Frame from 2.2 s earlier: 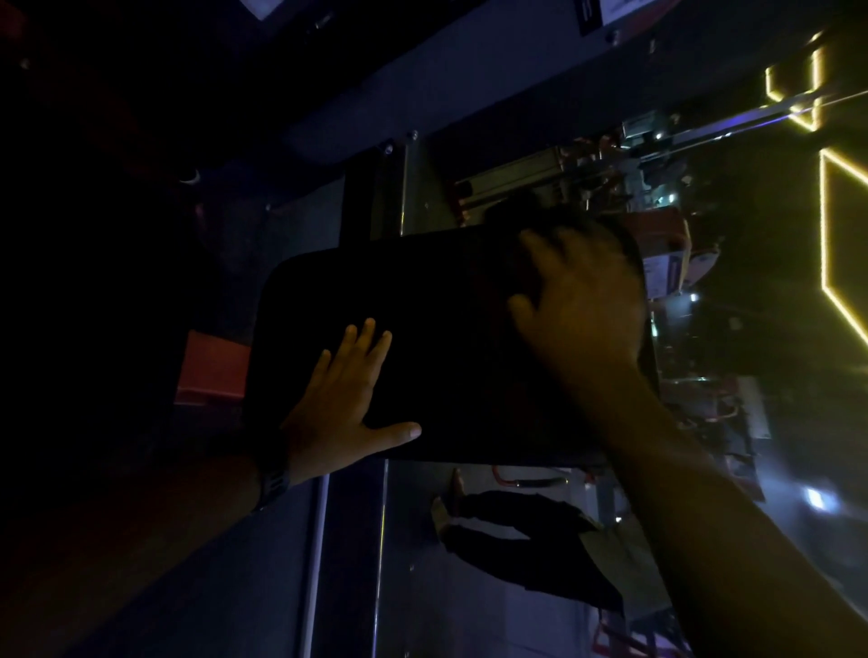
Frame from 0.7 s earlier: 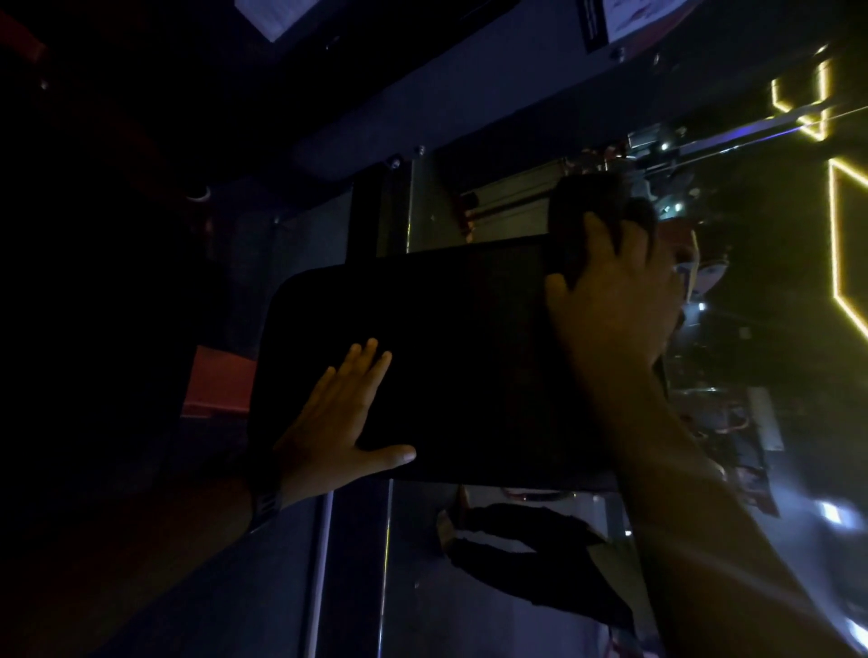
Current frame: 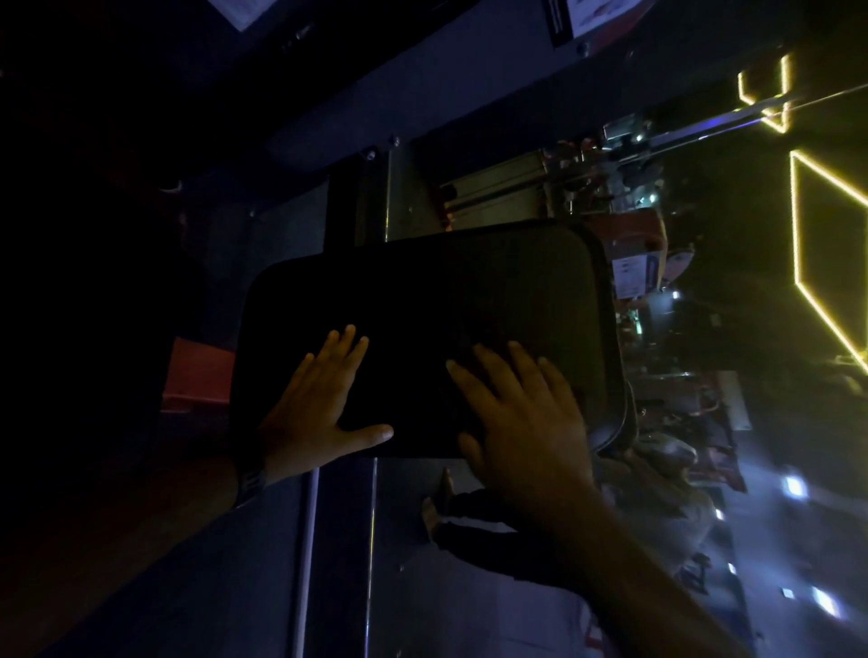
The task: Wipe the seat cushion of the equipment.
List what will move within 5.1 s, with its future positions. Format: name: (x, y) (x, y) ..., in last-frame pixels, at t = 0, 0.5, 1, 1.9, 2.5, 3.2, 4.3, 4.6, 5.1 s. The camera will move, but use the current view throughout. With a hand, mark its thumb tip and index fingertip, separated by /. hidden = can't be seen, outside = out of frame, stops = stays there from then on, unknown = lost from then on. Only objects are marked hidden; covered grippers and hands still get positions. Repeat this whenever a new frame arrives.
dark cleaning cloth: (495, 366) (522, 246) (530, 329) (402, 327) (368, 275) (529, 252) (645, 360) (631, 292) (634, 262)
left hand: (393, 432)/(366, 334) (390, 434)/(364, 335) (390, 436)/(366, 338) (377, 423)/(349, 340) (377, 402)/(349, 326) (389, 385)/(358, 315) (578, 398)/(583, 324) (617, 435)/(604, 325) (586, 462)/(603, 327)
right hand: (464, 434)/(466, 357) (496, 295)/(511, 228) (494, 394)/(510, 318) (382, 352)/(396, 283) (355, 305)/(359, 245) (491, 303)/(531, 244) (604, 378)/(651, 339) (614, 311)/(634, 270) (624, 287)/(635, 237)

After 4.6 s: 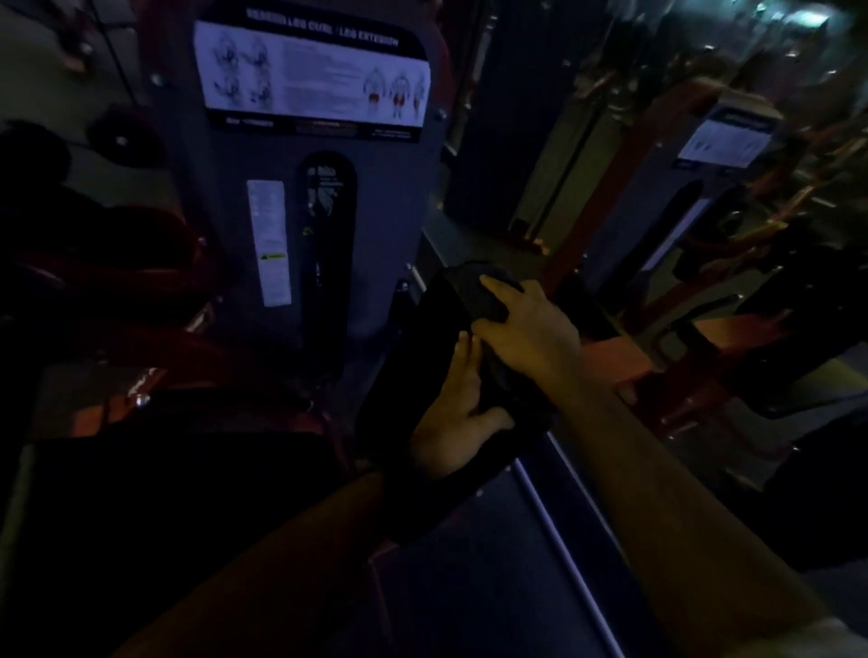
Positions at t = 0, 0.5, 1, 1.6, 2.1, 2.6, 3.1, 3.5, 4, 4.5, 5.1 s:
dark cleaning cloth: (488, 292) (474, 272) (481, 273) (514, 326) (505, 314) (494, 311) (465, 271) (466, 270) (463, 265) (473, 285) (503, 323)
left hand: (521, 407)/(479, 332) (557, 433)/(475, 336) (548, 432)/(470, 337) (553, 427)/(480, 325) (550, 432)/(479, 334) (551, 430)/(471, 331) (540, 434)/(468, 335) (539, 438)/(473, 334) (534, 436)/(468, 333) (540, 438)/(471, 334) (545, 428)/(479, 336)
right hand: (477, 318)/(486, 272) (473, 298)/(468, 254) (482, 292)/(470, 257) (520, 350)/(490, 315) (508, 338)/(489, 298) (493, 332)/(477, 294) (467, 288)/(453, 257) (464, 297)/(450, 282) (464, 278)/(448, 270) (478, 314)/(458, 282) (510, 361)/(494, 314)

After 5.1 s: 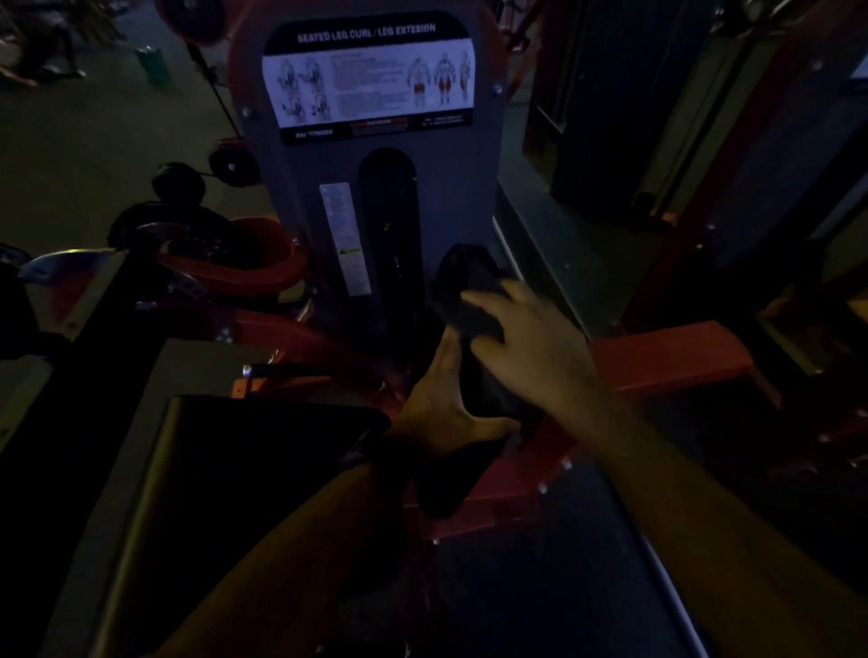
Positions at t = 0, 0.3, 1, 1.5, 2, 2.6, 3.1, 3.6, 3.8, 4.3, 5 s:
dark cleaning cloth: (472, 296) (476, 310) (468, 259) (507, 398) (515, 440) (542, 416) (511, 462) (544, 424) (513, 466) (545, 453) (494, 463)
left hand: (524, 410)/(463, 312) (510, 404)/(465, 321) (515, 421)/(453, 306) (471, 381)/(492, 315) (480, 399)/(521, 339) (453, 403)/(520, 342) (455, 412)/(519, 344) (452, 411)/(521, 346) (452, 413)/(522, 351) (454, 411)/(523, 350) (452, 419)/(518, 344)
right hand: (477, 335)/(465, 286) (477, 354)/(467, 299) (471, 281)/(468, 240) (475, 433)/(525, 379) (493, 432)/(547, 430) (496, 425)/(553, 421) (499, 456)/(532, 461) (506, 415)/(557, 418) (493, 460)/(532, 461) (515, 446)/(571, 467) (455, 451)/(518, 448)

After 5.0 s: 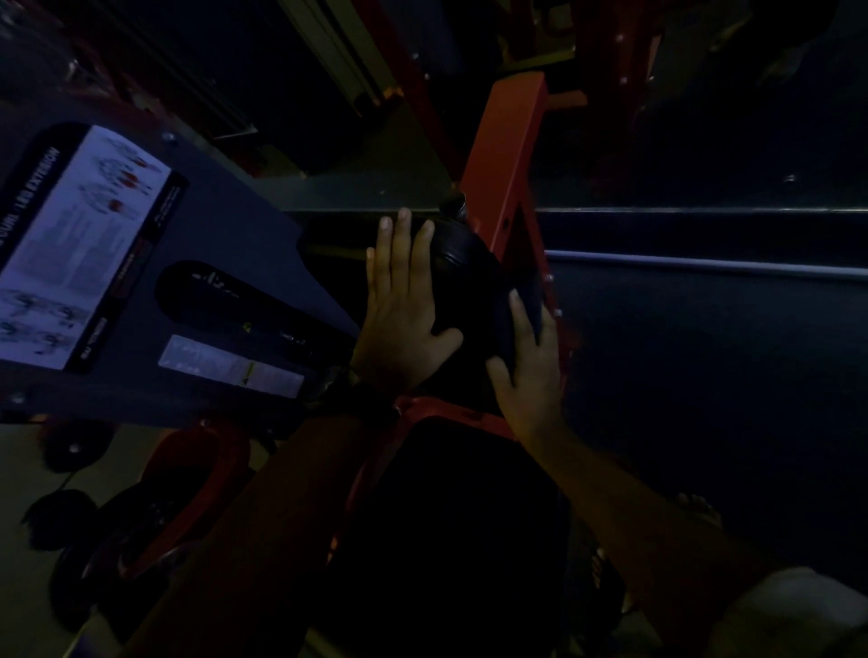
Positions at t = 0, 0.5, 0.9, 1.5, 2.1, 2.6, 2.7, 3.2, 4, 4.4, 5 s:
dark cleaning cloth: (518, 309) (517, 291) (529, 327) (550, 367) (544, 363) (535, 326) (527, 317) (527, 300) (505, 272) (509, 275) (531, 335)
right hand: (491, 340)/(516, 281) (495, 339)/(516, 277) (510, 363)/(523, 302) (539, 369)/(561, 369) (533, 360)/(541, 351) (530, 332)/(544, 311) (525, 325)/(540, 301) (508, 320)/(527, 275) (494, 320)/(493, 263) (497, 323)/(497, 260) (516, 374)/(519, 316)

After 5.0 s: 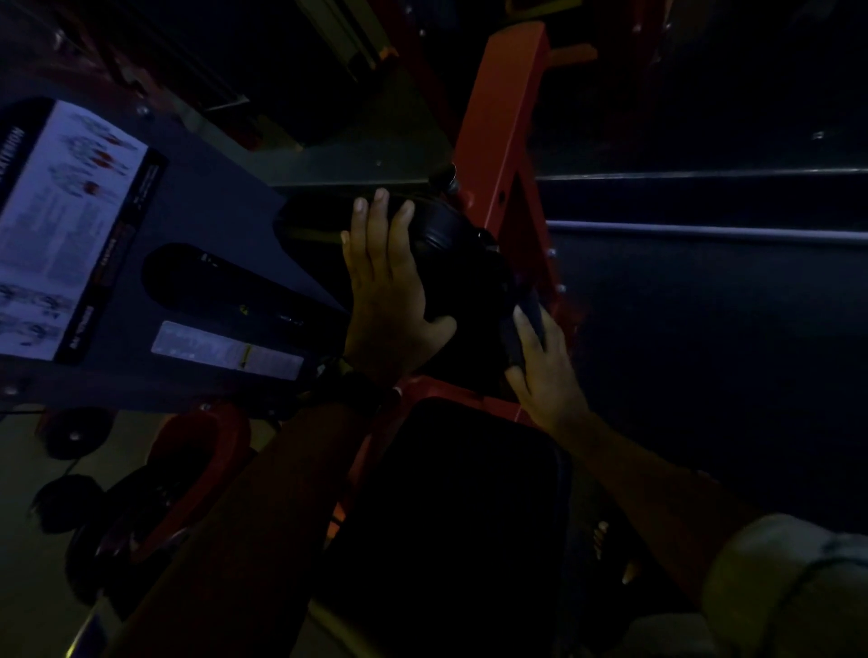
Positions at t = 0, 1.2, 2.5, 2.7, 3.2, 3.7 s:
dark cleaning cloth: (526, 319) (522, 316) (344, 195) (342, 202) (284, 218) (225, 183)
left hand: (450, 307)/(404, 205) (452, 311)/(406, 206) (451, 254)/(363, 242) (443, 244)/(359, 235) (409, 211)/(342, 230) (334, 190)/(283, 214)
right hand: (511, 360)/(512, 300) (511, 329)/(534, 287) (334, 203)/(304, 194) (353, 223)/(308, 209) (292, 219)/(256, 221) (241, 198)/(196, 186)

